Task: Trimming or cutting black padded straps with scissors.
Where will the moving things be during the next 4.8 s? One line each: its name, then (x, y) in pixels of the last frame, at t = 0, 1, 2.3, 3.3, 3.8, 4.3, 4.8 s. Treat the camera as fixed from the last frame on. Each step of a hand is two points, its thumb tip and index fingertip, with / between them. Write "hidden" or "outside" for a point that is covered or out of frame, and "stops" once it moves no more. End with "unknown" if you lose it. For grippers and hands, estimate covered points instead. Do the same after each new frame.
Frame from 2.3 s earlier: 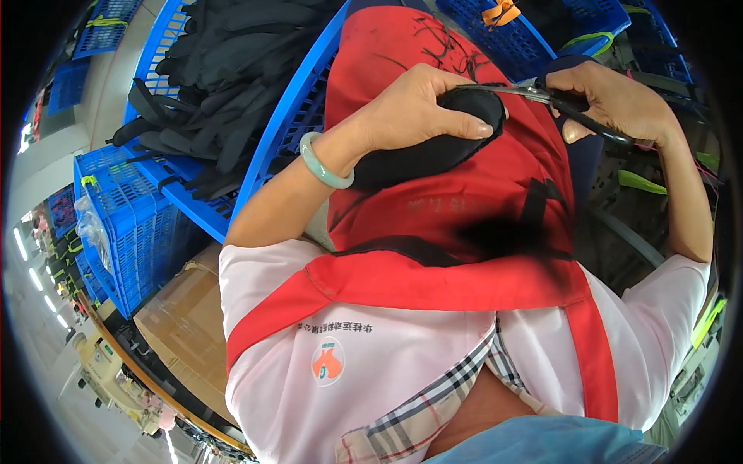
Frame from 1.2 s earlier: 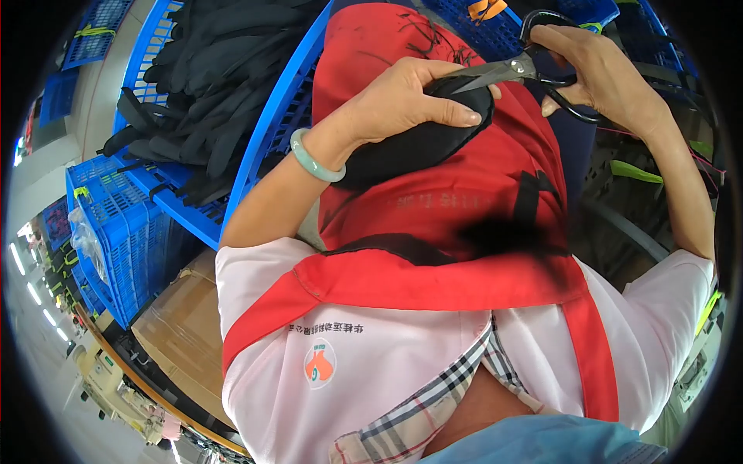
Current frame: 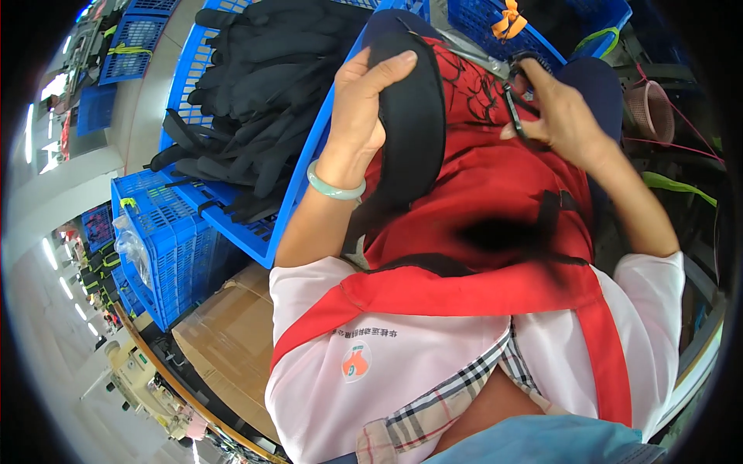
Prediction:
black-handled metal scissors: (502, 71) (461, 71) (471, 88) (414, 87) (425, 85) (423, 86) (453, 21)
black padded strap: (412, 145) (410, 143) (410, 142) (386, 133) (389, 133) (394, 132) (417, 136)
left hand: (414, 64)/(417, 49) (397, 56)/(396, 46) (404, 60)/(406, 51) (335, 38)/(340, 29) (344, 37)/(347, 31) (351, 39)/(353, 33) (393, 32)/(412, 25)
right hand: (504, 130)/(519, 73) (457, 121)/(479, 70) (468, 131)/(473, 109) (401, 140)/(420, 104) (417, 134)/(427, 112) (410, 132)/(431, 117) (431, 62)/(443, 54)

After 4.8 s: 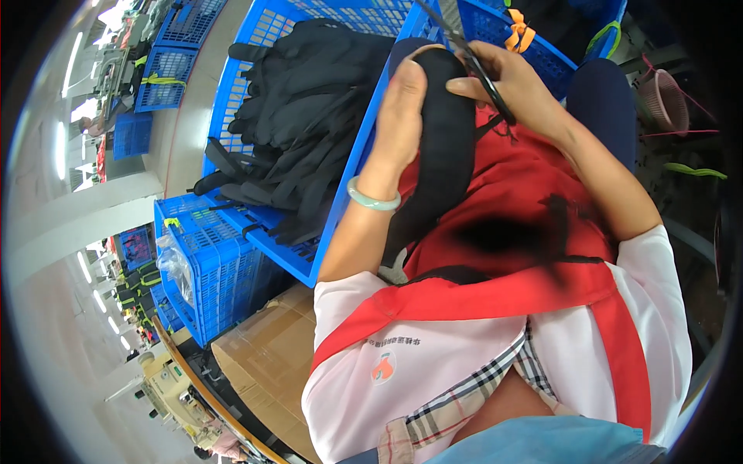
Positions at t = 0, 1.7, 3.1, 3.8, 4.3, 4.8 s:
black-handled metal scissors: (463, 49) (516, 129) (517, 139) (515, 137) (514, 135) (506, 133)
black padded strap: (445, 157) (396, 108) (412, 102) (426, 106) (418, 104) (414, 101)
left hand: (414, 65)/(430, 56) (467, 122)/(465, 109) (479, 140)/(475, 121) (451, 123)/(452, 104) (455, 129)/(447, 104) (460, 133)/(451, 106)
right hand: (449, 89)/(459, 80) (517, 166)/(531, 136) (517, 169)/(534, 166) (515, 174)/(533, 156) (516, 180)/(528, 153) (507, 175)/(510, 135)

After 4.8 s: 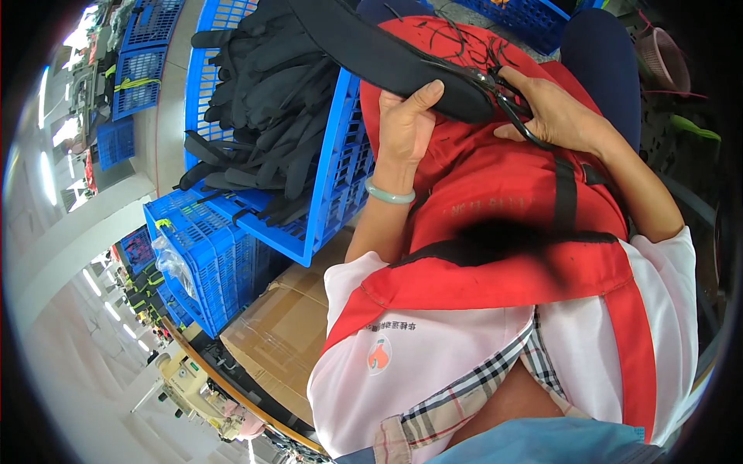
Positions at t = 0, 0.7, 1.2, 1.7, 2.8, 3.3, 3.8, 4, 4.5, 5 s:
black-handled metal scissors: (493, 85) (490, 79) (494, 76) (496, 78) (493, 79) (501, 82) (493, 78) (491, 79) (506, 90) (557, 84)
black padded strap: (381, 59) (397, 56) (394, 56) (390, 56) (390, 55) (388, 55) (395, 53) (392, 53) (385, 52) (381, 53)
left hand: (438, 89)/(425, 60) (424, 68)/(409, 46) (428, 71)/(414, 46) (428, 72)/(414, 49) (431, 71)/(417, 48) (425, 70)/(413, 48) (435, 71)/(422, 51) (430, 70)/(420, 49) (421, 68)/(416, 49) (416, 65)/(407, 50)
right hand: (498, 132)/(499, 86) (494, 103)/(501, 84) (501, 123)/(502, 79) (509, 134)/(503, 79) (508, 128)/(503, 79) (514, 134)/(510, 84) (509, 119)/(501, 78) (505, 116)/(499, 78) (515, 140)/(515, 99) (562, 137)/(549, 104)

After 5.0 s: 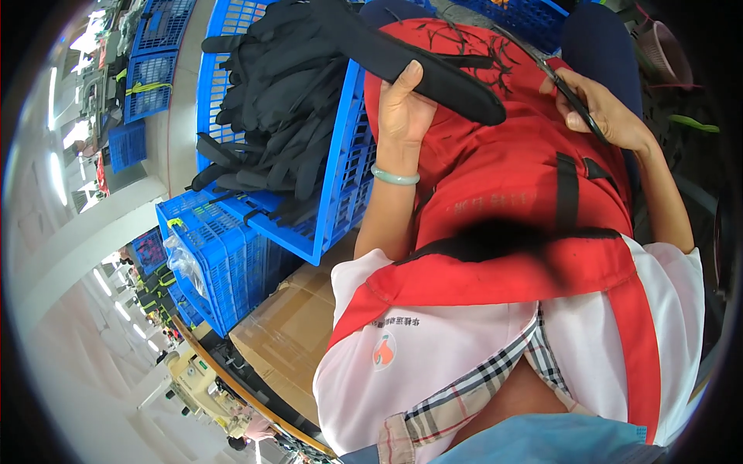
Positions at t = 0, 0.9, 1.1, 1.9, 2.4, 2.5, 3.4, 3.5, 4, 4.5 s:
black-handled metal scissors: (555, 79) (495, 83) (491, 80) (484, 73) stops
black padded strap: (383, 56) (392, 56) (395, 56) (402, 56) (401, 56) (406, 58) (389, 57) stops
left hand: (417, 65)/(408, 52) (434, 72)/(423, 54) (433, 73)/(425, 55) (433, 66)/(422, 48) (436, 68)/(427, 50) (441, 73)/(432, 53) (431, 71)/(412, 49) (429, 72)/(409, 50) unknown
right hand: (561, 130)/(549, 100) (510, 126)/(505, 89) (508, 114)/(504, 89) (495, 104)/(496, 81) (489, 98)/(489, 77) (488, 99)/(489, 79) (500, 99)/(495, 70) (502, 105)/(493, 69) (497, 104)/(497, 75) (492, 98)/(494, 78)

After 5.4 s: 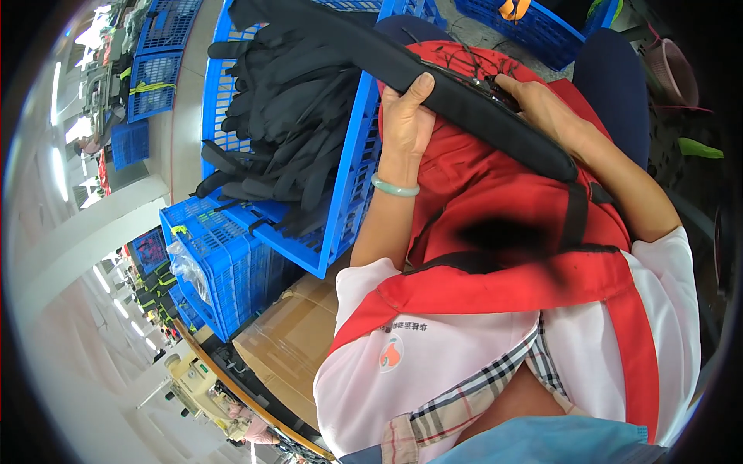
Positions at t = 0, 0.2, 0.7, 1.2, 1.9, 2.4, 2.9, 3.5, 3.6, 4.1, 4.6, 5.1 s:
black-handled metal scissors: (485, 87) (489, 86) (478, 74) (481, 73) (479, 76) (475, 73) (470, 62) (470, 59) (470, 58) (474, 59) (473, 60) (466, 12)
black padded strap: (409, 74) (425, 84) (427, 80) (437, 75) (429, 75) (431, 75) (426, 68) (439, 77) (442, 74) (439, 76) (443, 78) (403, 47)
left hand: (429, 80)/(416, 62) (412, 70)/(407, 54) (418, 68)/(407, 49) (424, 64)/(412, 46) (422, 65)/(409, 49) (421, 66)/(409, 48) (415, 56)/(404, 39) (423, 61)/(410, 40) (429, 62)/(416, 42) (424, 62)/(412, 43) (433, 66)/(419, 46) (397, 36)/(385, 28)
right hand: (497, 114)/(502, 94) (503, 109)/(504, 92) (496, 98)/(490, 81) (493, 99)/(487, 85) (499, 109)/(491, 80) (494, 102)/(487, 78) (475, 86)/(482, 70) (486, 92)/(480, 60) (480, 86)/(477, 65) (489, 100)/(488, 59) (480, 84)/(486, 69) (492, 34)/(489, 6)

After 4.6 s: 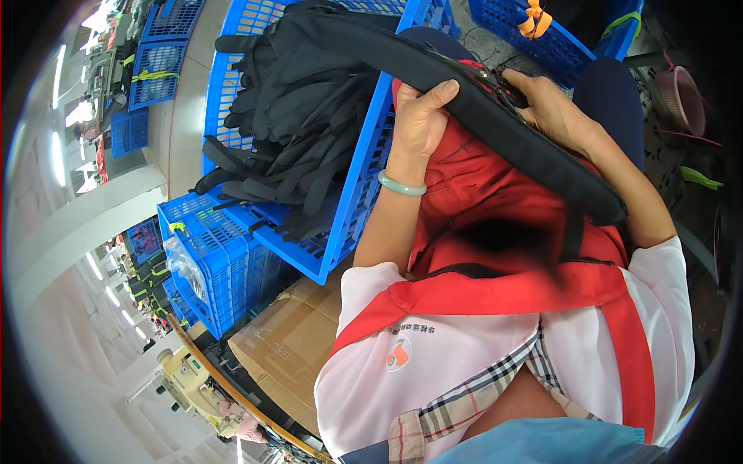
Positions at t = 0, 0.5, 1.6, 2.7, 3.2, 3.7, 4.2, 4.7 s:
black-handled metal scissors: (493, 82) (492, 32) (494, 97) (472, 99) (480, 107) (475, 104) (459, 96) (473, 103)
black padded strap: (463, 100) (426, 66) (424, 91) (416, 107) (421, 111) (413, 114) (426, 115) (416, 112)
left hand: (455, 87)/(442, 64) (422, 53)/(409, 43) (431, 89)/(416, 73) (423, 103)/(406, 88) (422, 107)/(405, 92) (395, 103)/(384, 87) (423, 107)/(408, 86) (401, 103)/(388, 83)
right hand: (498, 108)/(504, 92) (515, 57)/(516, 29) (491, 133)/(507, 104) (473, 137)/(490, 103) (483, 151)/(493, 112) (474, 146)/(485, 115) (457, 140)/(475, 107) (477, 154)/(487, 102)

